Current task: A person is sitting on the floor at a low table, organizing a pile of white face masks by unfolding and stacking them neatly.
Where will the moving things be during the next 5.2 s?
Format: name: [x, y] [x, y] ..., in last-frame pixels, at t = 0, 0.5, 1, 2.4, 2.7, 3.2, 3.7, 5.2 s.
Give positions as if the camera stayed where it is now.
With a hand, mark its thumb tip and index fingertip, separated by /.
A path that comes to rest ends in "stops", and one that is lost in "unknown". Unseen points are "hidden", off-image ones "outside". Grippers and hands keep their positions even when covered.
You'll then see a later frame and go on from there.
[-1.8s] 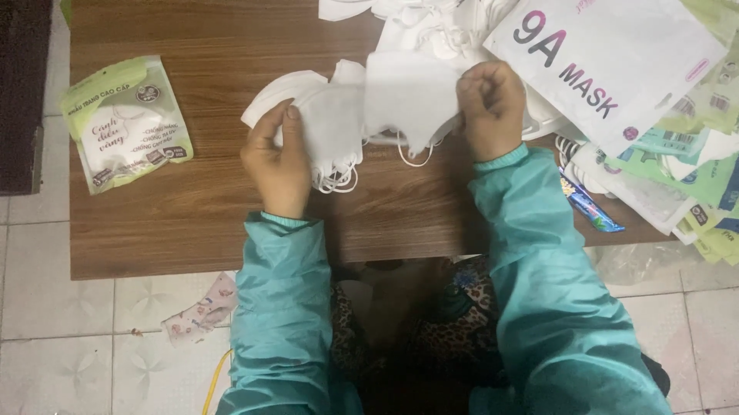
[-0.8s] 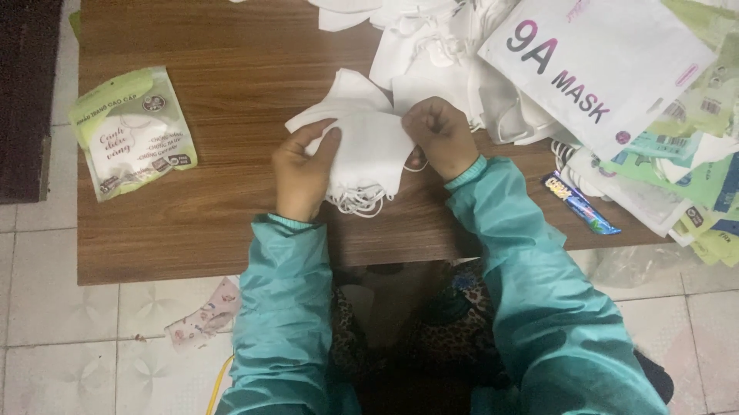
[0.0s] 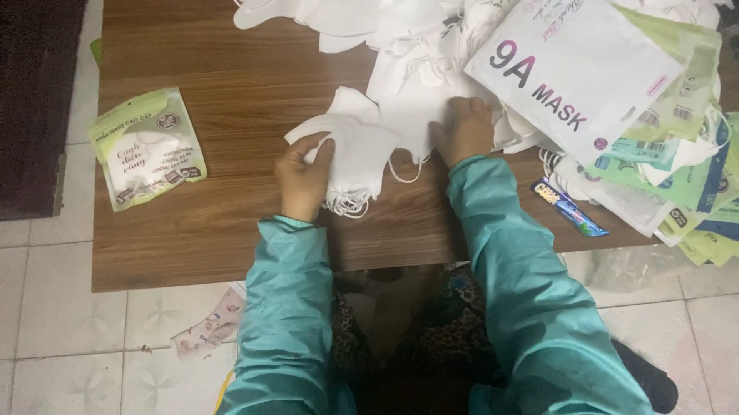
stack of white folded masks: [346, 152] [348, 152] [349, 148] [367, 153] [375, 152] [376, 153] [323, 121] [321, 129]
small bundle of white masks: [354, 104] [354, 104] [354, 104] [354, 104] [354, 104] [354, 104] [354, 104] [399, 119]
white face mask: [411, 118] [409, 121] [408, 121] [388, 145] [384, 149] hidden hidden hidden
left hand: [328, 143]/[328, 135] [332, 144]/[331, 137] [332, 142]/[332, 133] [342, 131]/[343, 124] [347, 133]/[347, 124] [344, 128]/[339, 106] [301, 126]/[295, 109] [310, 135]/[310, 121]
right hand: [436, 126]/[453, 103] [434, 124]/[449, 110] [432, 127]/[442, 116] [434, 120]/[433, 116] [422, 126]/[420, 122] [386, 148]/[399, 124] [409, 120]/[402, 118] [409, 131]/[431, 81]

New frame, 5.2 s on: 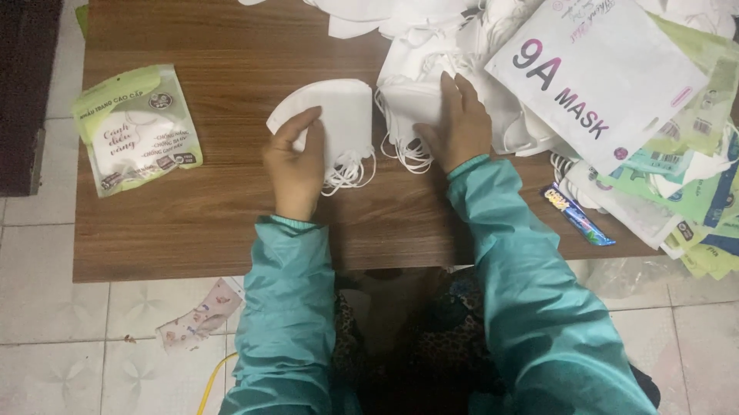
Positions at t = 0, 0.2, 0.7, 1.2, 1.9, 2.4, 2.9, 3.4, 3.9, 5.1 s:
small bundle of white masks: [412, 115] [418, 113] [418, 118] [418, 122] [417, 130] [399, 191] [399, 191] [392, 173] [435, 142] [424, 152]
white face mask: hidden hidden hidden hidden [431, 121] [410, 139] [355, 138] [335, 129] hidden hidden
left hand: [317, 127]/[318, 112] [318, 129]/[319, 113] [323, 128]/[326, 114] [324, 128]/[328, 114] [328, 133]/[325, 118] [340, 125]/[341, 120] [313, 123]/[317, 119] [300, 119]/[302, 112] [317, 126]/[311, 122] [323, 123]/[325, 117]
right hand: [418, 127]/[445, 75] [426, 123]/[454, 75] [435, 124]/[453, 94] [452, 116]/[453, 106] [466, 103]/[468, 96] [441, 110]/[438, 110] [401, 136]/[403, 121] [390, 177]/[411, 120] [462, 128]/[481, 75] [429, 152]/[440, 121]

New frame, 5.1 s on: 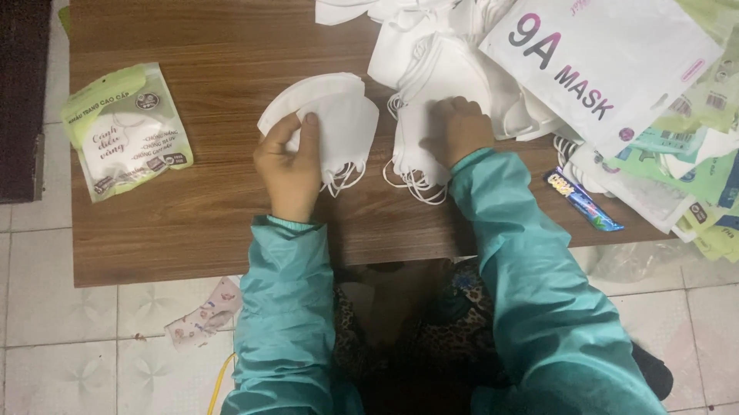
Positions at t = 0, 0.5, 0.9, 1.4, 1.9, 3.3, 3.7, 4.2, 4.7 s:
stack of white folded masks: [327, 121] [326, 119] [326, 121] [327, 121] [327, 121] [328, 122] [329, 122] [330, 121] [358, 133]
small bundle of white masks: [421, 141] [419, 141] [417, 140] [419, 137] [419, 140] [409, 153] stops
white face mask: hidden hidden hidden hidden hidden hidden hidden [422, 129] [387, 165]
left hand: [310, 117]/[312, 110] [310, 117]/[311, 112] [310, 118]/[311, 112] [311, 118]/[312, 113] [310, 117]/[311, 112] [311, 117]/[313, 113] [311, 119]/[314, 113] [313, 119]/[316, 114] [343, 132]/[349, 131]
right hand: [426, 141]/[438, 107] [436, 126]/[439, 111] [437, 120]/[437, 103] [444, 111]/[437, 91] [435, 130]/[440, 99] [440, 128]/[443, 112] [439, 125]/[439, 112] [441, 102]/[441, 93] [402, 144]/[398, 133]

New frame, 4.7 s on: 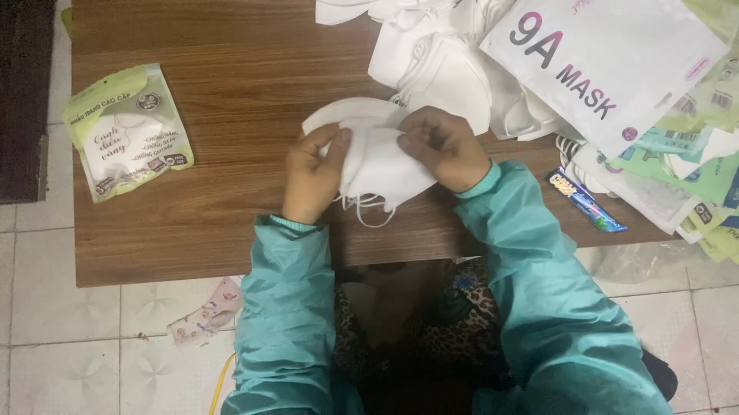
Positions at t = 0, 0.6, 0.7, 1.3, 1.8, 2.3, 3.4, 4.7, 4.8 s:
stack of white folded masks: [358, 133] [374, 150] [374, 150] [323, 120] [325, 124] [322, 124] [369, 158] [328, 128] [329, 128]
white face mask: hidden hidden hidden hidden [421, 129] [398, 147] [384, 177] hidden hidden
left hand: [343, 132]/[349, 131] [363, 142]/[367, 140] [362, 142]/[367, 139] [326, 124]/[331, 118] [313, 121]/[313, 114] [315, 124]/[314, 116] [351, 137]/[360, 137] [312, 122]/[310, 115] [313, 123]/[311, 116]
right hand: [402, 144]/[398, 133] [398, 140]/[395, 132] [397, 141]/[394, 131] [426, 127]/[435, 102] [443, 111]/[444, 100] [418, 126]/[418, 121] [395, 144]/[390, 137] [436, 133]/[436, 124] [436, 124]/[438, 118]

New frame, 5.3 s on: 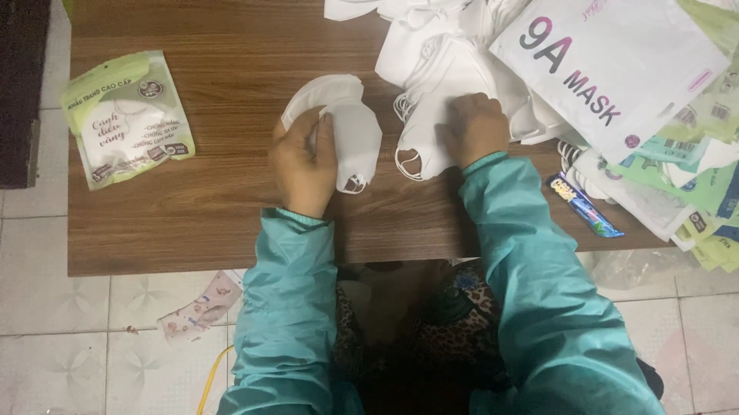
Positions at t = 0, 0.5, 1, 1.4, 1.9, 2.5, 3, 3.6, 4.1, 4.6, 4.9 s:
stack of white folded masks: [339, 124] [339, 127] [344, 128] [374, 148] [372, 148] [325, 117] [357, 133] [374, 147] [352, 135] stops
white face mask: [427, 141] [426, 140] [416, 157] [397, 168] [395, 167] hidden hidden hidden hidden hidden hidden
white face mask: hidden hidden hidden hidden hidden hidden hidden hidden [426, 139] [429, 138] [431, 115]
left hand: [324, 118]/[322, 113] [327, 118]/[326, 113] [330, 120]/[333, 117] [357, 129]/[357, 127] [356, 129]/[357, 128] [312, 112]/[312, 104] [343, 121]/[349, 119] [352, 125]/[358, 125] [337, 121]/[337, 117] [329, 121]/[328, 115] [330, 121]/[329, 116]
right hand: [447, 128]/[453, 106] [446, 125]/[449, 112] [425, 138]/[429, 122] [402, 144]/[404, 132] [410, 135]/[403, 109] [417, 143]/[412, 123] [416, 136]/[416, 132] [410, 137]/[408, 137] [430, 122]/[432, 116] [452, 127]/[460, 101] [457, 105]/[463, 94]

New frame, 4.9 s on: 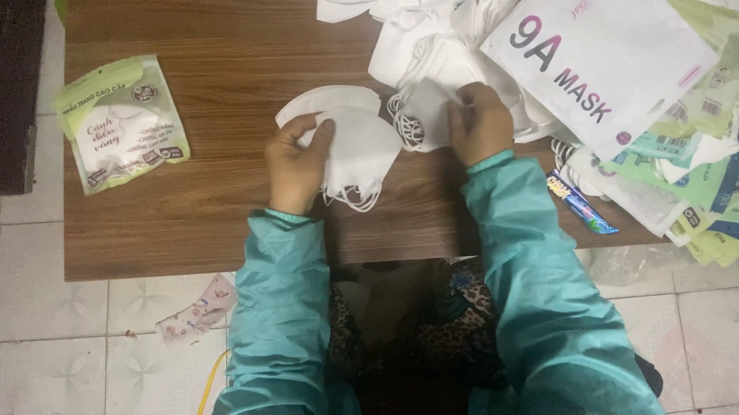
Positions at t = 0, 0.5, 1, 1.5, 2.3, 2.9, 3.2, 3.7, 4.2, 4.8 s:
stack of white folded masks: [346, 138] [335, 130] [338, 130] [370, 151] [384, 153] [381, 147] [382, 142] [255, 100] [254, 98] [307, 114]
small bundle of white masks: hidden hidden hidden hidden hidden hidden hidden [365, 126] [354, 130] [415, 130]
white face mask: [427, 115] [409, 132] [405, 152] [388, 176] [393, 169] hidden hidden hidden hidden hidden
left hand: [327, 122]/[326, 118] [318, 121]/[317, 114] [322, 120]/[322, 116] [346, 131]/[349, 129] [372, 136]/[371, 132] [342, 118]/[344, 109] [371, 141]/[368, 109] [221, 114]/[213, 92] [224, 107]/[219, 88] [274, 109]/[278, 90]
right hand: [453, 105]/[459, 95] [440, 141]/[425, 107] [436, 132]/[426, 126] [402, 157]/[400, 154] [419, 126]/[418, 124] [396, 151]/[414, 98] [395, 149]/[405, 122] [401, 124]/[407, 104] [351, 141]/[355, 84] [423, 125]/[420, 84]

